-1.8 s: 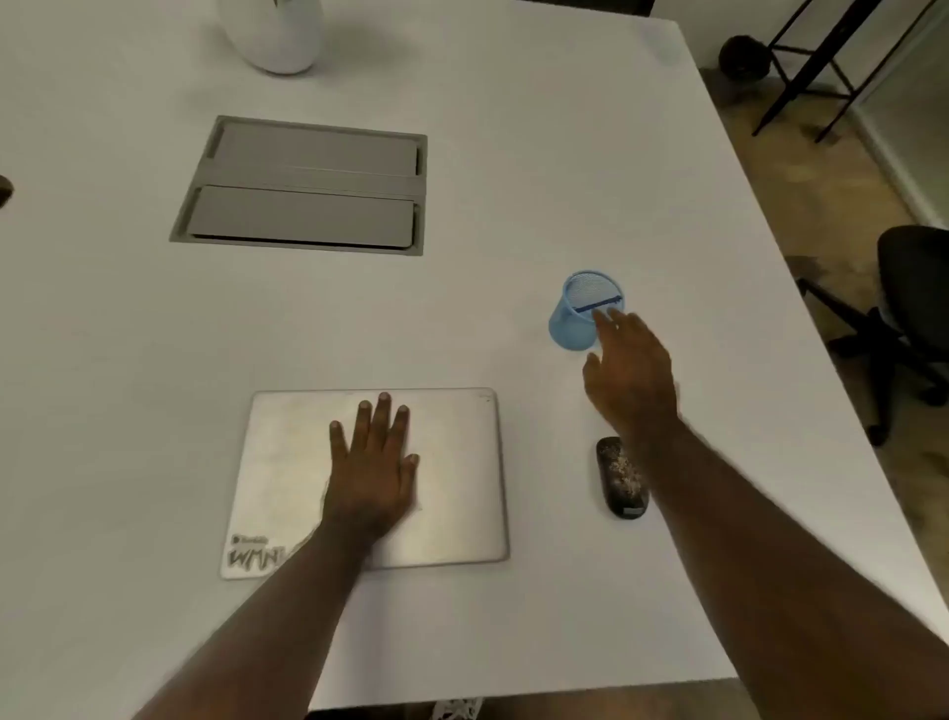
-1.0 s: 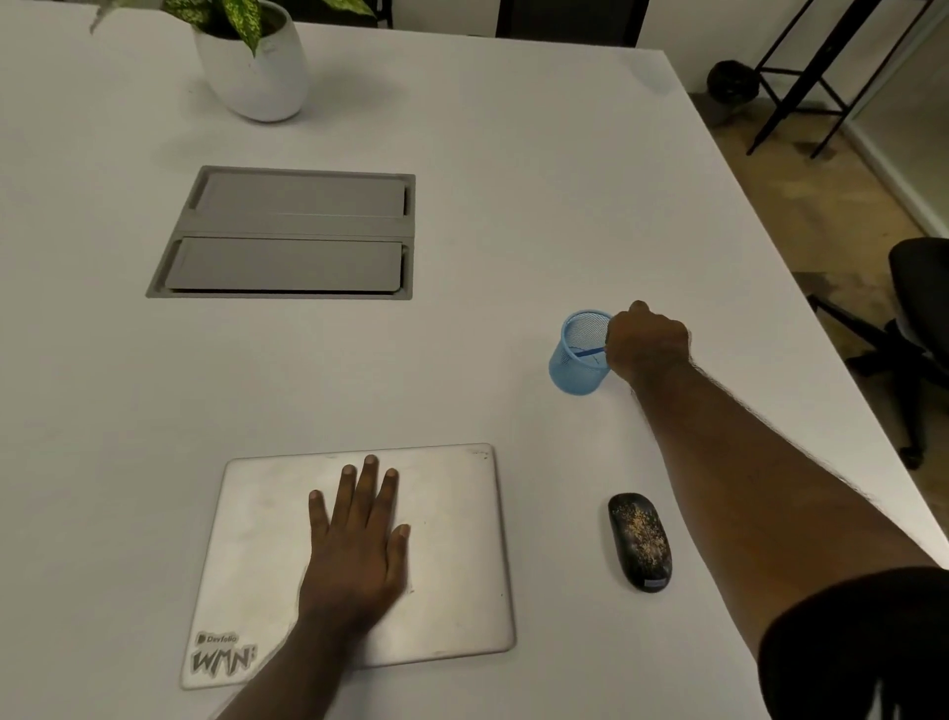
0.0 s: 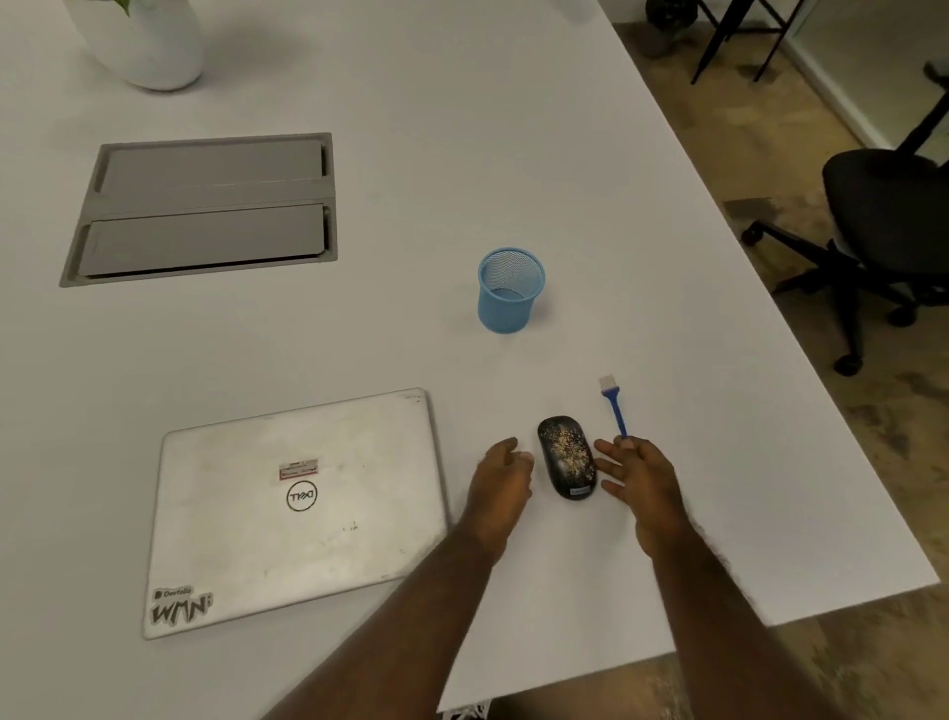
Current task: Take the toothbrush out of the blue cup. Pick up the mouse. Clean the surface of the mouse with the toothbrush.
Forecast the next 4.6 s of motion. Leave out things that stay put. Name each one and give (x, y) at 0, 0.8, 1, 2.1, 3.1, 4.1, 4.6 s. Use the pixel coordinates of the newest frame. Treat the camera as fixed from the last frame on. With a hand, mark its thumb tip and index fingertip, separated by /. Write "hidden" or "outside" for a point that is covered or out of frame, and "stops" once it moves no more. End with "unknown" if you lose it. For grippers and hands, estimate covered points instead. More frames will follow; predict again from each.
small blue brush with white bristles: (617, 414) (634, 427) (656, 443) hidden hidden hidden hidden
black computer mouse: (566, 457) (586, 471) (594, 488) outside outside outside outside
left hand: (529, 460)/(521, 442) (564, 462)/(569, 458) (569, 479)/(588, 472) outside outside outside outside
right hand: (623, 444)/(609, 439) (642, 467)/(624, 458) (663, 484)/(643, 474) unknown

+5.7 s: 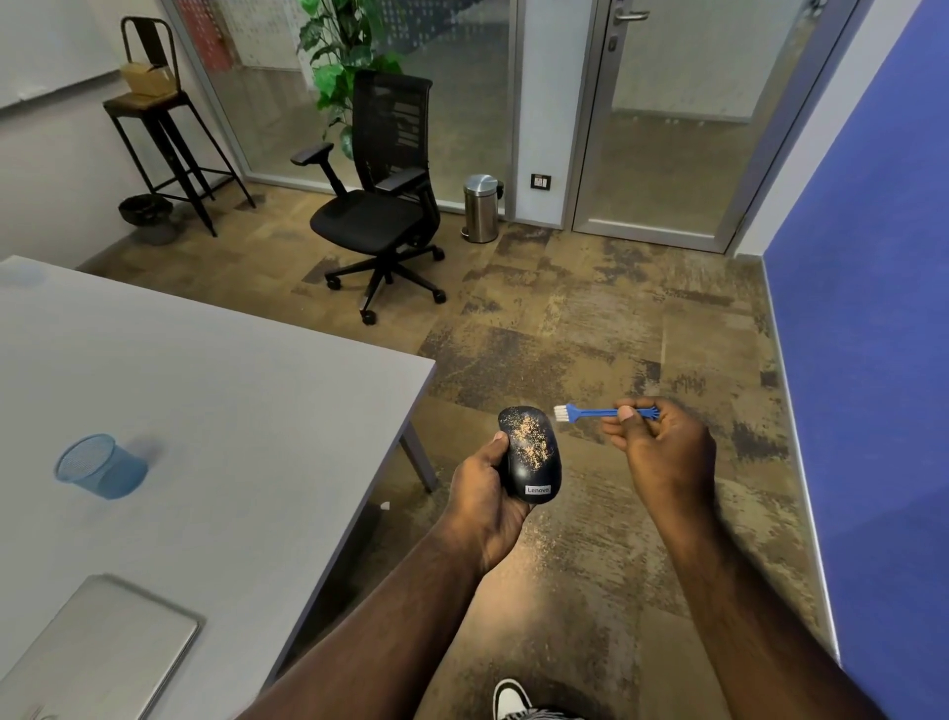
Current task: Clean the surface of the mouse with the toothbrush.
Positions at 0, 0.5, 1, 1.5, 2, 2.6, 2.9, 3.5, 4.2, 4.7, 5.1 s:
small blue brush with white bristles: (605, 414) (593, 413) (615, 425) (608, 413) (610, 412) (607, 407) (620, 416) (612, 425) (621, 410) (595, 446) (630, 427)
black computer mouse: (529, 454) (533, 459) (526, 455) (535, 460) (538, 464) (540, 463) (537, 462) (534, 458) (540, 460) (546, 458) (549, 461)
left hand: (505, 440)/(535, 435) (508, 444)/(541, 442) (500, 443)/(530, 440) (508, 443)/(543, 445) (514, 447)/(548, 447) (516, 445)/(551, 445) (512, 444)/(548, 445) (507, 440)/(545, 441) (513, 442)/(549, 446) (521, 437)/(562, 447) (526, 441)/(563, 447)
right hand: (624, 407)/(617, 404) (614, 405)/(606, 402) (639, 415)/(632, 412) (629, 408)/(620, 404) (633, 404)/(625, 402) (629, 400)/(621, 397) (641, 406)/(634, 407) (636, 418)/(627, 417) (643, 398)/(637, 400) (615, 432)/(606, 434) (654, 414)/(644, 415)

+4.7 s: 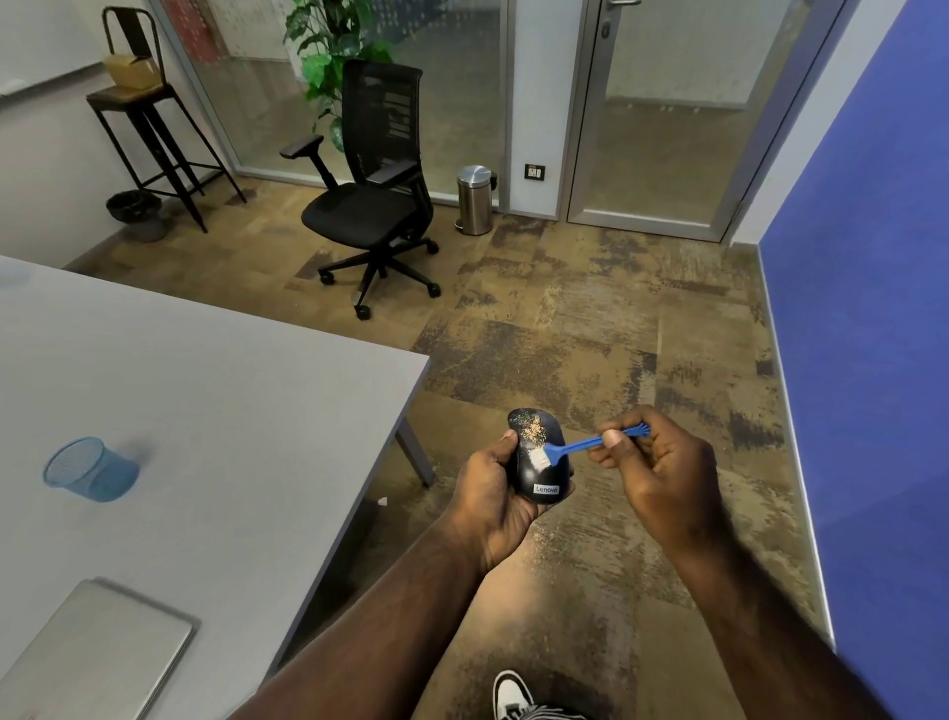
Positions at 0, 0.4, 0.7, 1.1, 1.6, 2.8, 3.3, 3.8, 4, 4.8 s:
small blue brush with white bristles: (589, 444) (624, 424) (620, 427) (626, 429) (629, 420) (613, 420) (622, 417) (611, 403) (609, 402) (612, 389)
right hand: (609, 430)/(600, 432) (648, 411)/(638, 412) (640, 419)/(633, 418) (646, 419)/(638, 421) (653, 407)/(648, 410) (634, 401)/(625, 406) (642, 403)/(635, 402) (630, 389)/(623, 389) (629, 386)/(622, 389) (632, 375)/(623, 375)

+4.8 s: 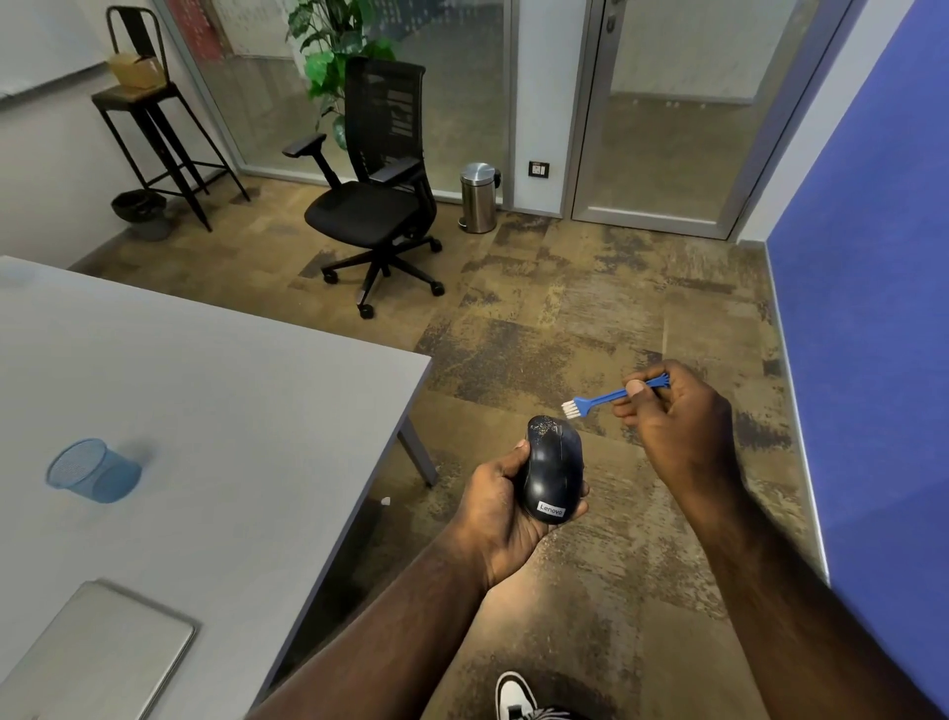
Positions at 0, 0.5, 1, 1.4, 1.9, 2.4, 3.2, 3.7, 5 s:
small blue brush with white bristles: (614, 395) (599, 399) (606, 392) (611, 392) (620, 398) (608, 410) (604, 455) (594, 463) (615, 411)
black computer mouse: (553, 469) (555, 471) (557, 471) (554, 471) (551, 469) (551, 468) (533, 450) (531, 446) (548, 460)
left hand: (531, 446)/(568, 453) (532, 447)/(570, 454) (534, 447)/(572, 455) (532, 447)/(570, 454) (528, 446)/(569, 453) (529, 446)/(569, 453) (511, 429)/(554, 429) (507, 428)/(551, 427) (523, 435)/(576, 446)
right hand: (635, 381)/(625, 382) (618, 383)/(610, 387) (628, 377)/(618, 378) (633, 374)/(624, 375) (642, 383)/(632, 385) (629, 393)/(620, 395) (623, 437)/(614, 438) (618, 447)/(607, 445) (638, 392)/(632, 397)

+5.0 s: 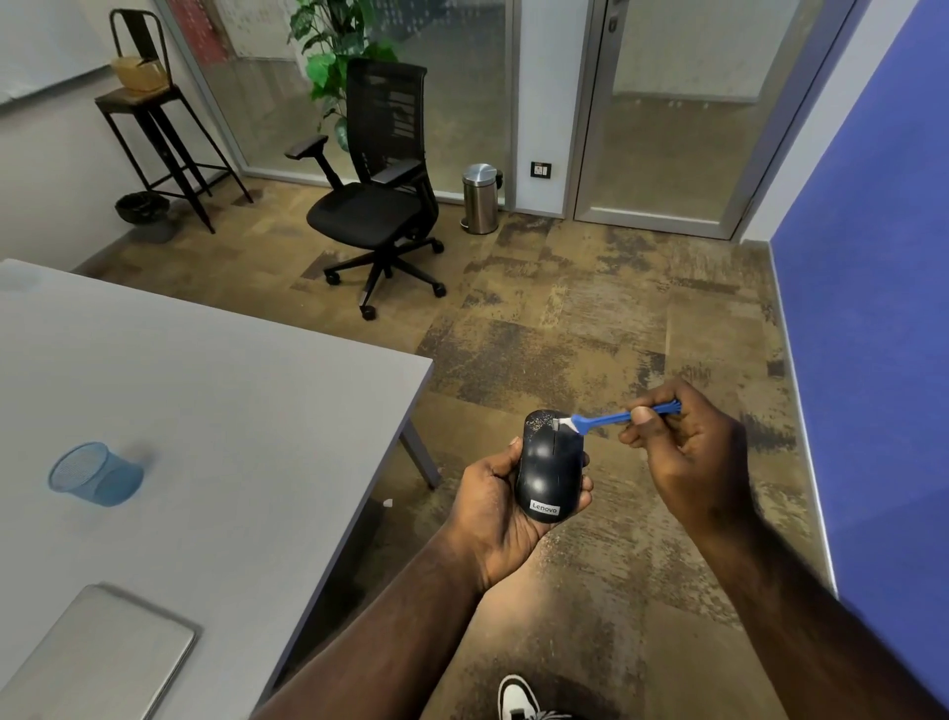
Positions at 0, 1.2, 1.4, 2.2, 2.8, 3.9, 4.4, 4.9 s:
small blue brush with white bristles: (618, 417) (606, 427) (602, 442) (592, 440) (610, 406) (603, 393) (601, 405) (611, 388)
left hand: (524, 441)/(578, 452) (530, 437)/(569, 443) (530, 437)/(566, 441) (521, 432)/(561, 440) (526, 434)/(571, 439) (537, 444)/(583, 447) stops
right hand: (641, 399)/(635, 403) (629, 412)/(618, 416) (622, 424)/(615, 426) (613, 431)/(597, 429) (631, 393)/(621, 388) (618, 377)/(607, 376) (617, 383)/(607, 386) (628, 372)/(618, 373)

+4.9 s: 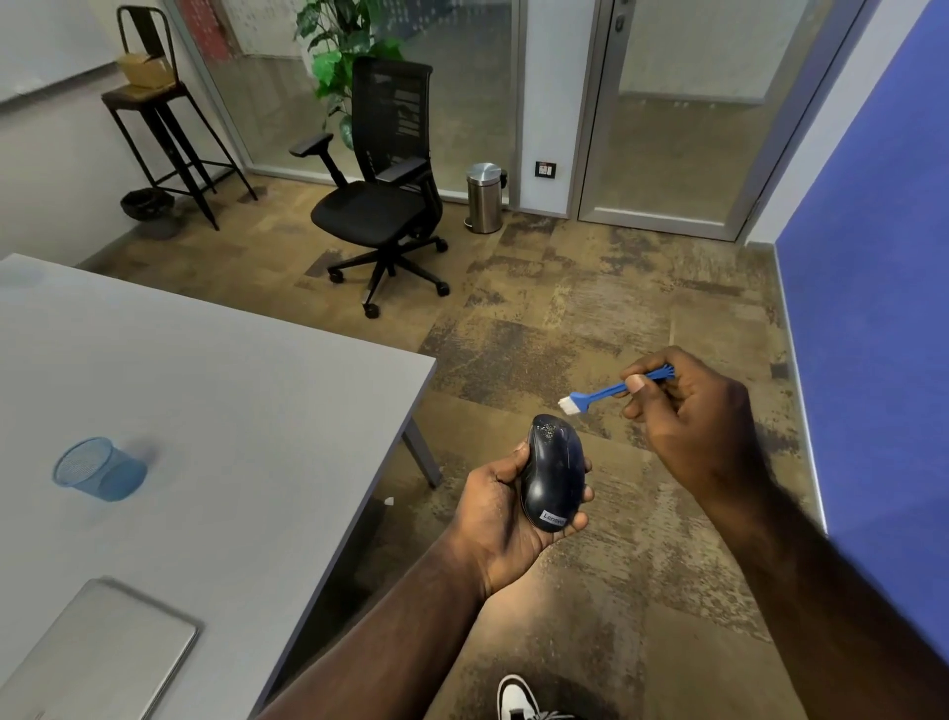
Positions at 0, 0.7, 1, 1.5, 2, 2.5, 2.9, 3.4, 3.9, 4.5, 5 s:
small blue brush with white bristles: (615, 389) (600, 397) (600, 403) (600, 412) (608, 421) (612, 418) (611, 421) (615, 418) (617, 435) (611, 417) (606, 402)
black computer mouse: (553, 472) (556, 474) (556, 472) (555, 473) (550, 468) (546, 464) (540, 459) (535, 455) (533, 458) (536, 462) (545, 464)
left hand: (536, 445)/(583, 450) (540, 444)/(586, 452) (539, 444)/(587, 450) (536, 448)/(584, 451) (532, 442)/(578, 445) (525, 437)/(576, 446) (518, 436)/(571, 440) (512, 437)/(567, 439) (508, 440)/(564, 440) (513, 440)/(570, 439) (525, 440)/(581, 443)
right hand: (633, 373)/(623, 375) (619, 377)/(610, 381) (615, 382)/(607, 387) (616, 393)/(609, 400) (624, 399)/(619, 409) (630, 395)/(623, 401) (627, 400)/(620, 407) (634, 405)/(627, 407) (638, 415)/(628, 417) (634, 399)/(623, 400) (629, 389)/(618, 389)

